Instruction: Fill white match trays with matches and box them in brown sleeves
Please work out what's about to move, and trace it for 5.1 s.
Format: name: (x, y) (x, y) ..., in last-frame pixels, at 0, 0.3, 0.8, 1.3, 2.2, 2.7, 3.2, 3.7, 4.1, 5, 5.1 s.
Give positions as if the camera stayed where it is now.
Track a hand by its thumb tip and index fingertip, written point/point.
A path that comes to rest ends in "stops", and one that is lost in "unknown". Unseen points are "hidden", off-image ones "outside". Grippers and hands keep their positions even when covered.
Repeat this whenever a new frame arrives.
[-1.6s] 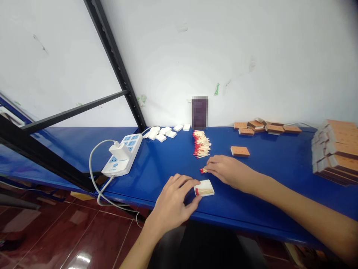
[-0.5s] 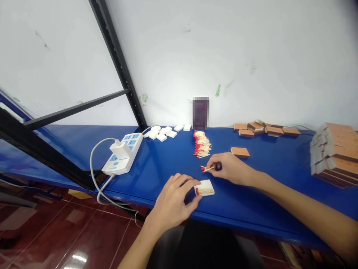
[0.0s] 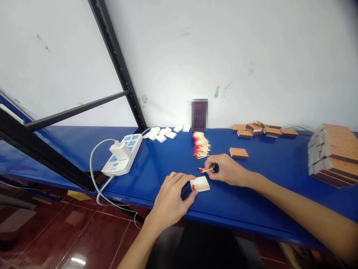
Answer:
white match tray: (200, 185) (200, 184) (200, 184) (199, 185) (201, 184) (201, 184) (199, 182) (202, 192) (199, 182) (203, 188) (203, 187)
small bunch of red-tipped matches: (206, 170) (206, 171) (206, 171) (200, 182) (201, 183) (201, 183) hidden hidden hidden hidden hidden
left hand: (196, 190)/(198, 182) (196, 191)/(199, 181) (195, 190)/(197, 175) (195, 191)/(197, 177) (196, 191)/(200, 185) (196, 191)/(199, 184) (194, 187)/(197, 180) (195, 200)/(202, 186) (196, 189)/(199, 181) (198, 196)/(202, 182) (198, 194)/(202, 182)
right hand: (209, 172)/(208, 173) (210, 173)/(208, 173) (209, 174)/(208, 175) (199, 183)/(199, 185) (207, 176)/(208, 180) (208, 175)/(209, 178) (211, 184)/(211, 186) (212, 177)/(213, 177) (217, 183)/(218, 187) (210, 172)/(213, 176) (211, 171)/(213, 176)

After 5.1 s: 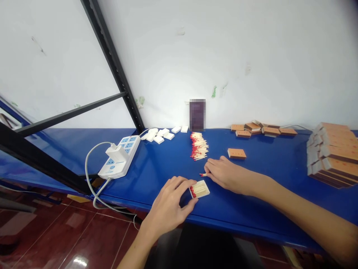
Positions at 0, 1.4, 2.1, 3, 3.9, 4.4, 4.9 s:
right hand: (208, 173)/(211, 177) (206, 165)/(205, 167) (204, 159)/(203, 162) (205, 165)/(202, 167) (203, 159)/(203, 163) (202, 160)/(203, 163) (205, 161)/(205, 166)

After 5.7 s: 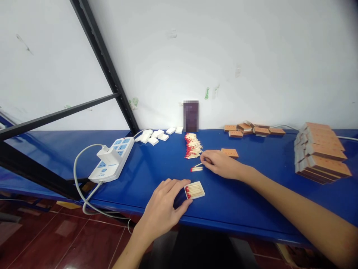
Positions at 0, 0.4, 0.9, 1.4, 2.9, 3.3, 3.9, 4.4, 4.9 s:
right hand: (203, 162)/(205, 166) (199, 159)/(194, 157) (198, 159)/(198, 162) (200, 164)/(201, 168) (195, 157)/(194, 160) (199, 162)/(199, 165) (196, 157)/(194, 161) (196, 161)/(198, 166) (198, 171)/(194, 169)

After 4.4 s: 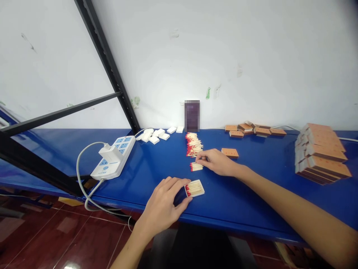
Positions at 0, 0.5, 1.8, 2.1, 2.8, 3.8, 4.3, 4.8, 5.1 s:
small bunch of red-tipped matches: (196, 167) (196, 168) (196, 170) (197, 170) (198, 170) (198, 170) (194, 177) (192, 184) (192, 184)
left hand: (189, 196)/(192, 183) (189, 197)/(192, 184) (187, 193)/(190, 184) (188, 193)/(190, 184) (188, 193)/(190, 184) (188, 194)/(191, 185) (186, 193)/(187, 176) (187, 194)/(188, 179) (188, 194)/(191, 183)
right hand: (196, 160)/(198, 165) (199, 169)/(195, 168) (199, 169)/(194, 172) unknown

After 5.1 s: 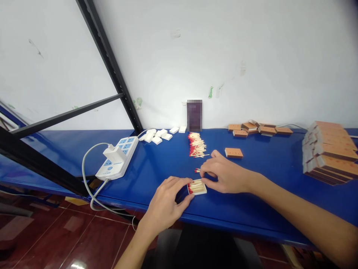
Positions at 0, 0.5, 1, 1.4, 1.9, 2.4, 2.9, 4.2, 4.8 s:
left hand: (192, 194)/(195, 184) (192, 195)/(198, 190) (192, 193)/(193, 177) (191, 193)/(191, 172) (191, 194)/(192, 178) (192, 193)/(192, 182) (194, 198)/(196, 184) stops
right hand: (203, 181)/(206, 183) (201, 179)/(206, 184) (206, 170)/(205, 173) (207, 171)/(207, 174) (202, 188)/(204, 191) (203, 164)/(201, 165) (203, 157)/(204, 158) (202, 160)/(198, 159) (205, 163)/(200, 162)

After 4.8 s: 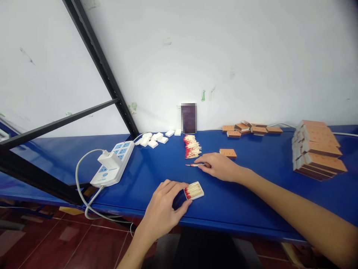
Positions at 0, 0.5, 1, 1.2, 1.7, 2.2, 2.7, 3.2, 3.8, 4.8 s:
right hand: (200, 165)/(195, 165) (210, 161)/(213, 165) (199, 158)/(201, 162) (197, 162)/(192, 161) (190, 167)/(183, 162) (199, 160)/(194, 160) (197, 159)/(199, 162) (193, 158)/(195, 163) (192, 162)/(193, 166) (191, 166)/(193, 166)

